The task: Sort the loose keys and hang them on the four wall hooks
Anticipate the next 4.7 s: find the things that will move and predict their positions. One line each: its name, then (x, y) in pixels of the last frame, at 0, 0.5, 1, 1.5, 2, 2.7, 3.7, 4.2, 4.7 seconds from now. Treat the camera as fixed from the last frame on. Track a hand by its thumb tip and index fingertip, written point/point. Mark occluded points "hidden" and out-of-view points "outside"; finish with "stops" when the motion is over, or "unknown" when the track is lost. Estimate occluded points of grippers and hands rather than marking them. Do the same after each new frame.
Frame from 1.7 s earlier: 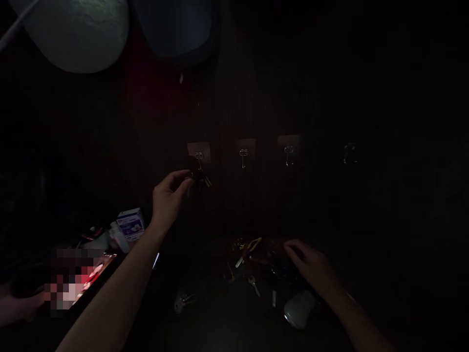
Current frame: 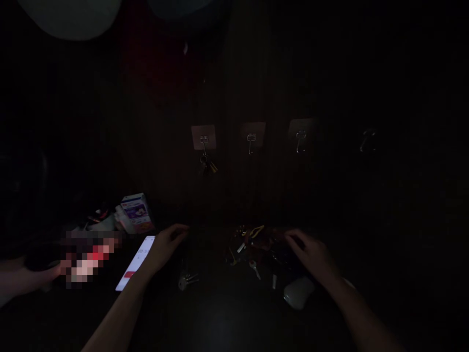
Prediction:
bunch of silver keys: (187, 281) (187, 281) (193, 276) (203, 246) (233, 257) (236, 263) (221, 256) (209, 244) (204, 220)
left hand: (187, 234)/(190, 230) (187, 262)/(192, 260) (185, 284)/(192, 273) (201, 245)/(204, 250) (239, 261)/(240, 256) (239, 271)/(241, 257) (219, 245)/(220, 245) (204, 230)/(207, 235) (200, 214)/(201, 218)
right hand: (288, 237)/(284, 238) (286, 238)/(283, 238) (286, 237)/(283, 238) (283, 237)/(280, 237) (246, 262)/(240, 260) (245, 260)/(241, 263) (256, 257)/(246, 253) (258, 254)/(250, 249) (262, 253)/(252, 249)

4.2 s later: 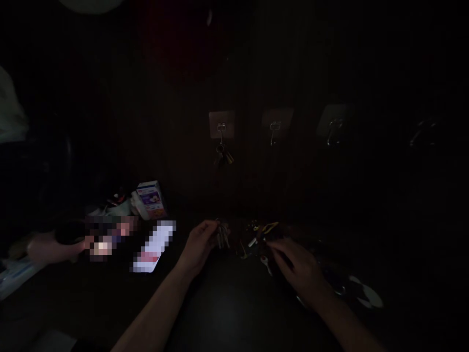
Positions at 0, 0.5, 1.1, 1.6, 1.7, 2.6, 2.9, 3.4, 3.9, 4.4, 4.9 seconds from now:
bunch of silver keys: (222, 236) (218, 212) (225, 151) (225, 156) (225, 157) (223, 159) stops
gold key on brown strap: hidden hidden hidden hidden hidden hidden hidden hidden (258, 244) (249, 246) (247, 246)
left hand: (218, 222)/(220, 227) (215, 205)/(215, 209) (218, 148)/(215, 138) (226, 147)/(224, 142) (227, 146)/(224, 142) (232, 208)/(230, 184) (226, 236)/(230, 219) (242, 259)/(250, 245) (246, 258)/(249, 253) (233, 246)/(233, 241) (230, 246)/(231, 249)
right hand: (274, 251)/(265, 245) (279, 250)/(268, 246) (282, 250)/(270, 245) (282, 250)/(272, 245) (283, 250)/(272, 246) (281, 251)/(271, 249) (286, 248)/(275, 246) (308, 235)/(300, 232) (325, 244)/(316, 243) (309, 249)/(301, 247) (321, 242)/(311, 240)

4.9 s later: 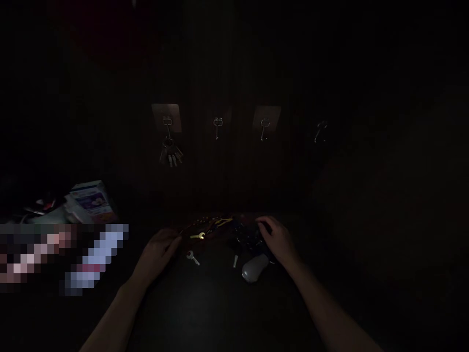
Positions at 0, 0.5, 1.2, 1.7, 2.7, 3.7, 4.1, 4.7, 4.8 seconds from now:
gold key on brown strap: (199, 237) (200, 233) (206, 242) (203, 252) stops
red beaded lanyard: hidden (181, 229) (181, 229) (190, 223) (184, 224) (183, 224) (184, 221) (167, 229) (167, 229)
left hand: (181, 238)/(185, 242) (199, 256)/(207, 242) (205, 269)/(210, 263) (188, 246)/(197, 238) (175, 231)/(183, 230) (173, 233)/(182, 228) (178, 225)/(184, 220) (204, 233)/(209, 233) (204, 233)/(206, 234)
right hand: (261, 223)/(255, 222) (286, 217)/(280, 214) (289, 218)/(284, 216) (267, 220)/(262, 219) (227, 213)/(222, 211) (224, 214)/(221, 213) (221, 206)/(216, 206) (216, 227)/(210, 221) (218, 225)/(216, 219)

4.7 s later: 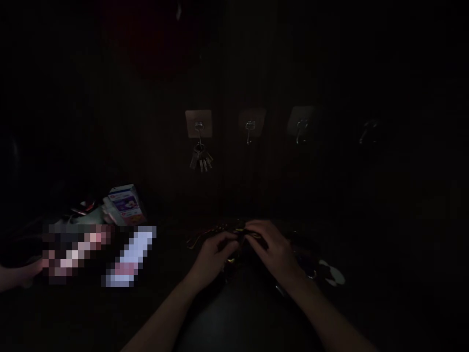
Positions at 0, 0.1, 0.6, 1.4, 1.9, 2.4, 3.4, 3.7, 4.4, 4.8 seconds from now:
key on black strap: (241, 236) (242, 237) (237, 245) (235, 243) (233, 241) (234, 228) (247, 159) stops
left hand: (238, 242)/(241, 242) (237, 242)/(238, 243) (235, 248)/(232, 248) (228, 238)/(229, 230) (227, 234)/(232, 231) (217, 232)/(222, 224) (213, 237)/(219, 235) (213, 237)/(219, 235) (207, 236)/(216, 230) (205, 233)/(212, 232)
right hand: (251, 236)/(245, 230) (252, 234)/(249, 228) (241, 241)/(239, 244) (240, 242)/(240, 247) (240, 246)/(239, 244) (248, 232)/(247, 229) (251, 157)/(252, 159) (250, 164)/(250, 165) (248, 233)/(242, 230) (243, 253)/(234, 252)

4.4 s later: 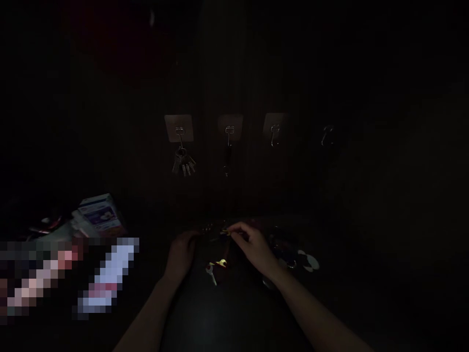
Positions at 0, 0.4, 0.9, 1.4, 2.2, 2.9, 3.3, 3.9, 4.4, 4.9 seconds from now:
silver key on red cord: (211, 272) (211, 272) (211, 272) (213, 271) (210, 246) (219, 251) (225, 252) (231, 253) (232, 246) (233, 234)
left hand: (193, 241)/(202, 234) (191, 238)/(198, 237) (204, 252)/(212, 250) (210, 262)/(213, 265) (206, 239)/(206, 245) (217, 244)/(218, 248) (221, 246)/(231, 262) (224, 251)/(238, 254) (229, 259)/(228, 242) (225, 252)/(225, 242)
right hand: (233, 233)/(226, 231) (229, 253)/(221, 253) (240, 251)/(230, 250) (245, 248)/(237, 246) (246, 239)/(239, 238) (222, 252)/(221, 247) (228, 246)/(230, 248) (247, 223)/(244, 226) (250, 223)/(250, 224) (241, 209)/(241, 210)

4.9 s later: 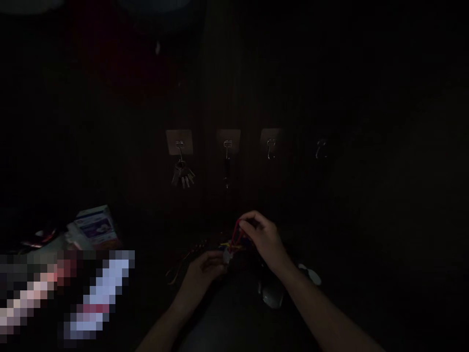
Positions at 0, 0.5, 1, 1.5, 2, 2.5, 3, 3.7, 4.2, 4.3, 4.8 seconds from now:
silver key on red cord: (232, 247) (234, 181) (229, 172) (225, 179) stops
blue-headed key on yellow cord: (228, 245) (228, 245) (228, 245) (228, 245) (228, 245) (228, 245) (222, 251) (221, 254) (220, 252) (220, 252) (227, 257)
left hand: (224, 267)/(224, 256) (218, 258)/(219, 256) (220, 262)/(222, 261) (220, 263)/(222, 262) (217, 259)/(220, 258) (213, 256)/(216, 252) (210, 256)/(215, 251) (215, 251)/(218, 249) (211, 249)/(217, 249) (213, 251)/(218, 247) (225, 259)/(234, 257)
right hand: (240, 222)/(239, 223) (232, 166)/(231, 168) (230, 156)/(229, 160) (232, 174)/(232, 162) (243, 220)/(236, 215) (235, 250)/(227, 241) (232, 250)/(227, 248) (226, 246)/(222, 246) (225, 249)/(224, 252) (227, 249)/(226, 252) (235, 240)/(232, 233)

